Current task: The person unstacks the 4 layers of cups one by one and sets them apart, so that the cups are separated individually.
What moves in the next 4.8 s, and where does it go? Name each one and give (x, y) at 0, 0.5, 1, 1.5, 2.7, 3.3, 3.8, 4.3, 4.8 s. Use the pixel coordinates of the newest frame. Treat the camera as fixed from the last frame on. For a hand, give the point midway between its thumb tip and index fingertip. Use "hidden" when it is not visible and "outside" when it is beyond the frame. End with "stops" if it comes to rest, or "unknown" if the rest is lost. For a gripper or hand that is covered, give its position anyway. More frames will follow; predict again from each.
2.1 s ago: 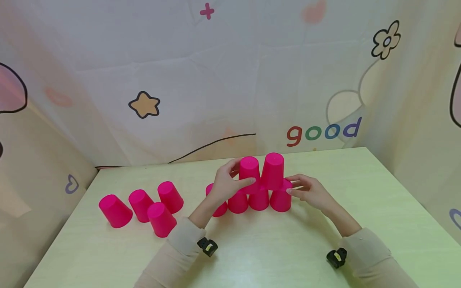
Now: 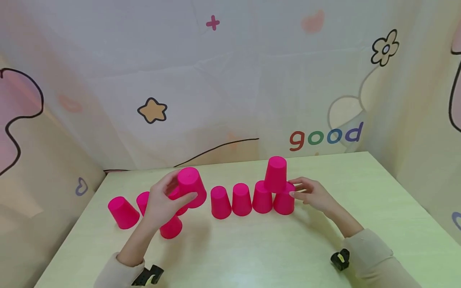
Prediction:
pink plastic cup: (192, 187) (159, 190) (133, 199) (126, 214) (137, 224) stops
left hand: (197, 180) (165, 182) (144, 190) (138, 204) (141, 207) (149, 188) (175, 178) (193, 172) (219, 168)

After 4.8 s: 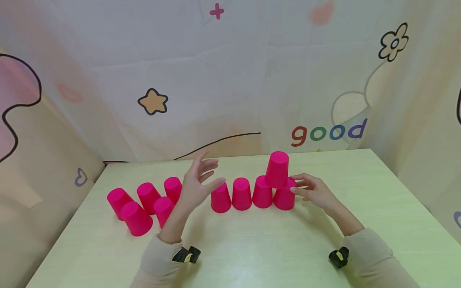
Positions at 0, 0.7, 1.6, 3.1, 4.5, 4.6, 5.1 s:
pink plastic cup: (277, 170) (277, 170) (277, 169) (249, 177) (192, 205) (186, 207) (145, 212)
left hand: (220, 163) (252, 161) (277, 162) (250, 172) (196, 198) (191, 200) (152, 204)

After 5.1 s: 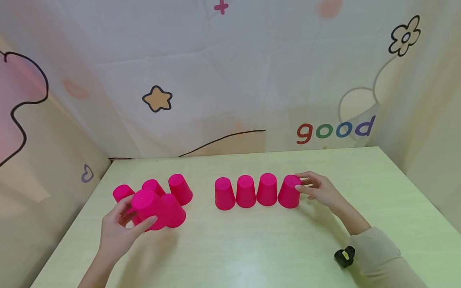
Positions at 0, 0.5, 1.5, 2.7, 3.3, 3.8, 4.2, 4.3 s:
pink plastic cup: (150, 210) (107, 218) (114, 223) (117, 220) stops
left hand: (157, 201) (117, 207) (123, 214) (134, 188) (187, 182) (213, 185) (223, 186) (224, 186)

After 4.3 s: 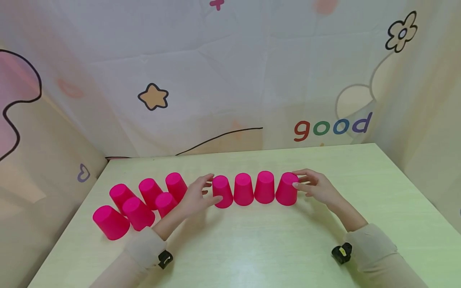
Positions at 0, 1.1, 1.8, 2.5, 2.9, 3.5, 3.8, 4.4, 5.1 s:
pink plastic cup: (223, 192) (216, 198) (190, 217) (149, 228) (125, 236) (116, 241) (112, 245) stops
left hand: (222, 184) (221, 191) (194, 205) (153, 216) (130, 223) (123, 228) (116, 216) (157, 179) (213, 178)

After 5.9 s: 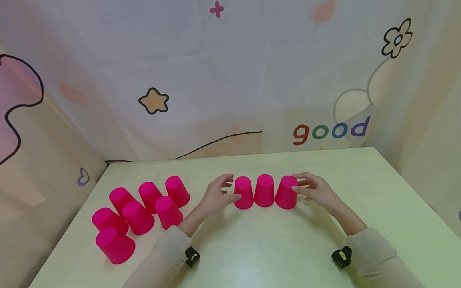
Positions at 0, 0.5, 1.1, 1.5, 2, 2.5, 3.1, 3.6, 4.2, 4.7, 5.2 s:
pink plastic cup: (243, 193) (243, 193) (236, 199) (227, 204) (212, 210) (188, 215) (160, 225) (153, 231) stops
left hand: (240, 182) (246, 184) (240, 190) (230, 194) (216, 200) (193, 203) (166, 212) (161, 217) (158, 212) (171, 193) (202, 179)

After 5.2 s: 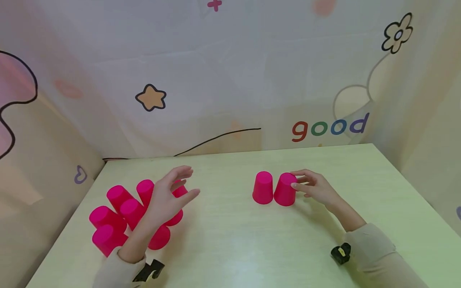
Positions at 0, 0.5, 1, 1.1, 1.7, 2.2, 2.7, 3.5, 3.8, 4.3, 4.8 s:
pink plastic cup: (263, 188) (263, 188) (263, 188) (263, 188) (263, 188) (258, 186) (241, 184) (205, 179) (201, 181) stops
left hand: (200, 177) (225, 168) (249, 171) (252, 172) (265, 175) (261, 174) (244, 172) (209, 167) (204, 169) (203, 173) (203, 173)

